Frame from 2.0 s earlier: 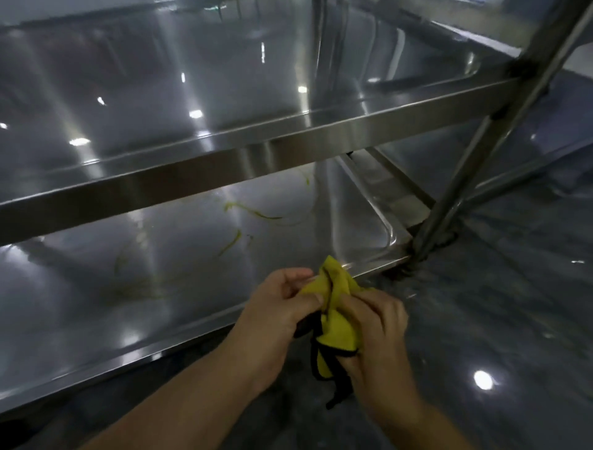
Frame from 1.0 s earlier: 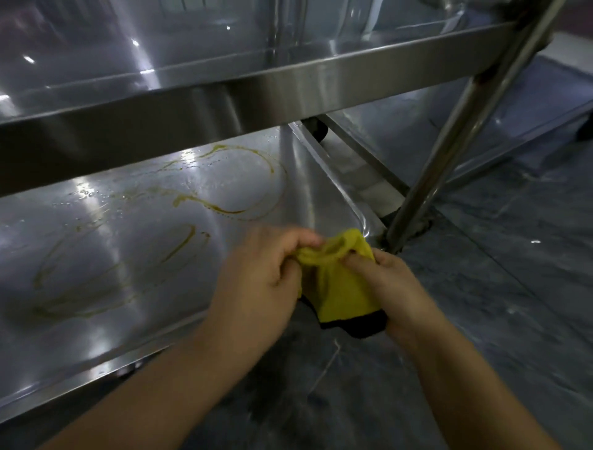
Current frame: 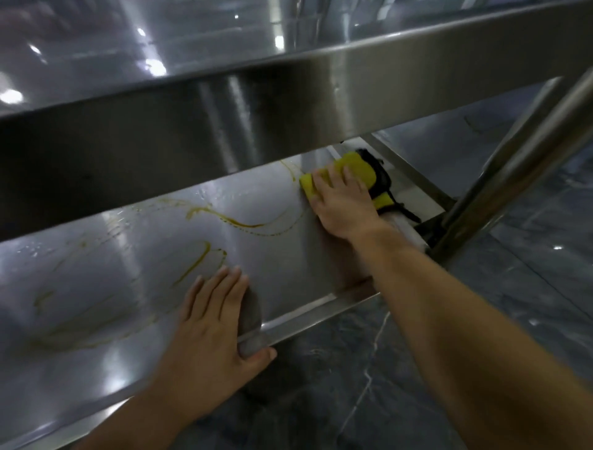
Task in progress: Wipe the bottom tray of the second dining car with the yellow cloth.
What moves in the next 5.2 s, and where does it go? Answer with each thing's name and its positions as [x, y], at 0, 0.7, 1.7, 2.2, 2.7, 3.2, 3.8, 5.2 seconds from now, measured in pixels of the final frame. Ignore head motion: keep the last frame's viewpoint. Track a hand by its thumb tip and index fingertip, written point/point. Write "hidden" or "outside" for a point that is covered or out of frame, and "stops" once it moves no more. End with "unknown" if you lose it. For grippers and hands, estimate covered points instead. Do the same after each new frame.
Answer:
yellow cloth with black trim: [350, 181] [355, 278] [319, 286] [261, 178] [292, 305] [225, 188] [218, 300] [142, 232]
left hand: [273, 355]/[241, 291] [275, 361]/[245, 299] [276, 358]/[245, 295] [272, 357]/[237, 297] [239, 374]/[214, 330] [105, 422]/[73, 346] [107, 414]/[76, 348] outside
right hand: [312, 191]/[317, 170] [336, 315]/[325, 289] [289, 316]/[286, 288] [229, 185]/[231, 163] [267, 348]/[261, 309] [194, 201]/[193, 173] [177, 332]/[181, 291] [99, 255]/[98, 221]

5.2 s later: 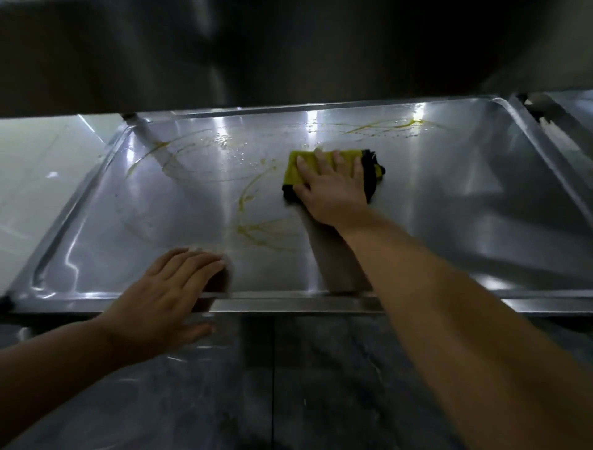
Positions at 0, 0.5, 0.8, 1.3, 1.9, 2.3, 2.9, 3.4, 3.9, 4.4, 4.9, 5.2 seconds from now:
yellow cloth with black trim: [331, 174] [304, 255] [285, 218] [279, 191] [243, 168] [199, 221] [204, 164] [100, 278] [185, 161] [65, 277] [152, 161] [79, 254]
left hand: [224, 316]/[217, 261] [195, 322]/[196, 245] [199, 319]/[193, 240] [189, 321]/[188, 237] [102, 322]/[117, 232] [99, 322]/[110, 237] [95, 321]/[110, 239] [95, 322]/[107, 242] [85, 330]/[88, 254] [24, 312]/[43, 304] [22, 311]/[44, 304] [26, 309]/[44, 301]
right hand: [296, 183]/[299, 154] [268, 266]/[266, 227] [252, 229]/[251, 198] [253, 202]/[250, 171] [221, 177]/[221, 152] [174, 239]/[181, 200] [182, 180]/[184, 152] [79, 311]/[90, 269] [160, 172]/[166, 146] [45, 304]/[54, 259] [128, 172]/[135, 147] [56, 279]/[62, 236]

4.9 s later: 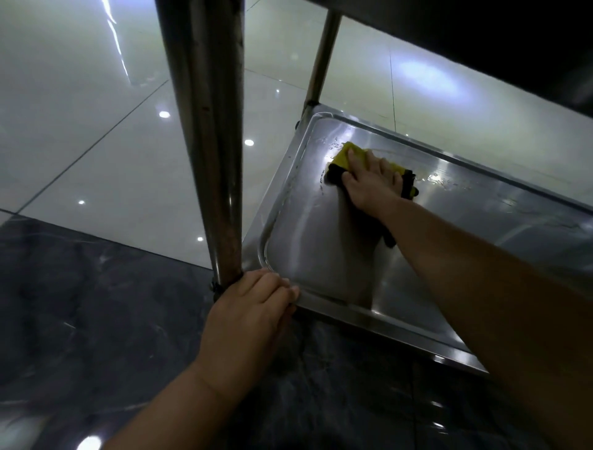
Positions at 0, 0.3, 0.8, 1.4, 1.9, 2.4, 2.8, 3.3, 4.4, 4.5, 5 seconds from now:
yellow cloth with black trim: [370, 174] [352, 258] [336, 165] [308, 239] [319, 157] [293, 176] [294, 177] [322, 302] [515, 357] [506, 355] [397, 316]
left hand: [296, 300]/[296, 294] [293, 298]/[291, 290] [291, 297]/[291, 288] [280, 299]/[285, 286] [280, 302]/[289, 284] [276, 309]/[289, 285] [269, 315]/[288, 288] [229, 337]/[238, 329] [321, 340]/[326, 329] [329, 340]/[335, 325] [350, 361]/[353, 326]
right hand: [344, 175]/[351, 150] [325, 276]/[319, 228] [310, 167]/[315, 143] [281, 247]/[271, 210] [289, 154]/[299, 135] [261, 176]/[260, 156] [262, 183]/[260, 152] [318, 346]/[283, 300] [489, 369]/[502, 337] [460, 384]/[486, 338] [371, 364]/[383, 307]

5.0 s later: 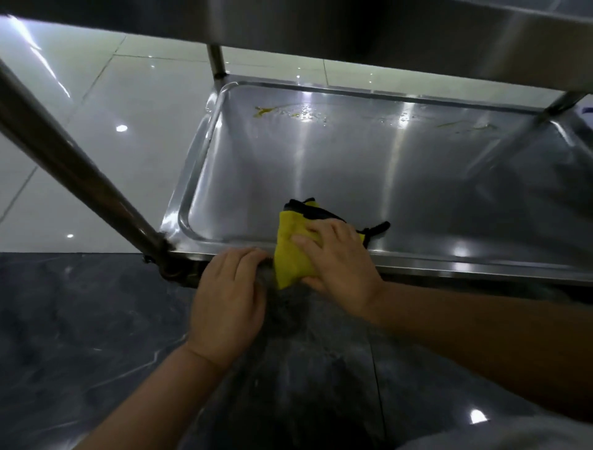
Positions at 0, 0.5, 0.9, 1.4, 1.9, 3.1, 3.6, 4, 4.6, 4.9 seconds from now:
yellow cloth with black trim: [313, 240] [545, 257] [522, 257] [548, 260] outside [475, 215] [582, 213] [549, 200] [558, 183] [560, 178]
left hand: [258, 279]/[263, 254] [399, 276]/[399, 229] [411, 272]/[405, 223] [411, 271]/[406, 223] [413, 272]/[407, 224] [410, 273]/[401, 224] [444, 242]/[405, 202] [431, 242]/[397, 204] stops
right hand: [303, 285]/[296, 236] [518, 292]/[538, 251] [495, 280]/[506, 252] [534, 274]/[541, 251] outside [446, 226]/[454, 192] [556, 217]/[565, 192] [515, 201]/[523, 180] [534, 185]/[540, 163] [531, 180]/[540, 160]

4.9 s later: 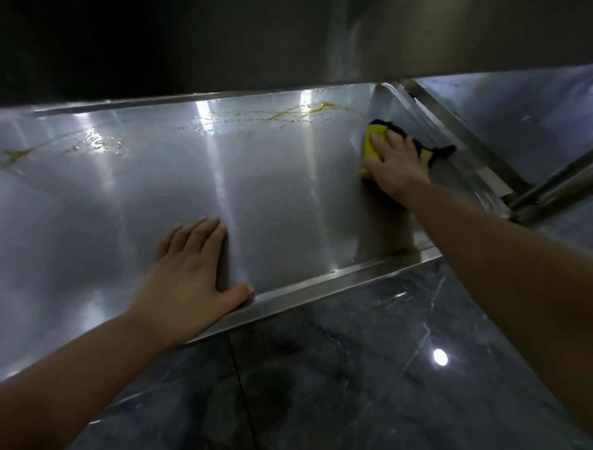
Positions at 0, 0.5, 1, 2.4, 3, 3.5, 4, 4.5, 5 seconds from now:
yellow cloth with black trim: [393, 151] [267, 165] [410, 144] [290, 177] [45, 289] [297, 230] [40, 332] [236, 310] outside
left hand: [251, 284]/[219, 235] [255, 283]/[222, 221] [252, 284]/[220, 220] outside outside outside outside outside outside
right hand: [367, 160]/[373, 135] [251, 182]/[241, 147] [387, 148]/[393, 128] [263, 185]/[276, 158] [11, 334]/outside [258, 235]/[279, 200] outside [222, 382]/[218, 296] outside

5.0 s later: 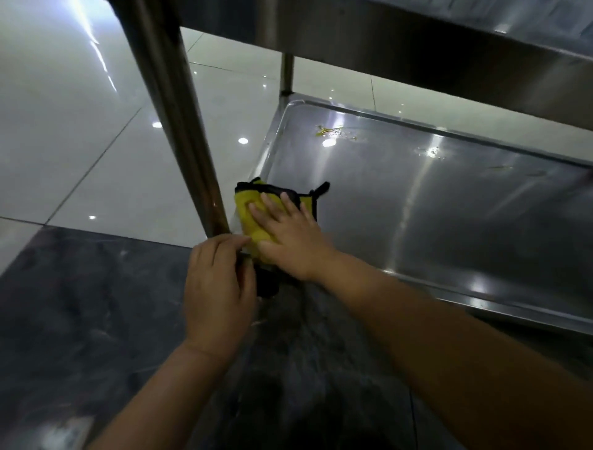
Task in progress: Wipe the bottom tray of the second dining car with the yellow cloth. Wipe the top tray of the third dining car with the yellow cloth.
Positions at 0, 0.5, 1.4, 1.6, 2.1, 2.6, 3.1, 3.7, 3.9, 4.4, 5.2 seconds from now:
yellow cloth with black trim: [272, 217] [411, 196] [403, 172] [486, 194] outside [475, 220] [461, 242] outside outside hidden hidden
left hand: [242, 260]/[245, 241] [289, 265]/[288, 249] [342, 251]/[339, 235] [409, 248]/[402, 235] [479, 280]/[463, 272] [448, 293]/[430, 288] [425, 308]/[404, 303] outside outside unknown
right hand: [251, 240]/[249, 200] [377, 198]/[394, 177] [380, 185]/[387, 157] [460, 201]/[470, 176] outside [438, 231]/[447, 197] [443, 268]/[439, 224] outside outside unknown

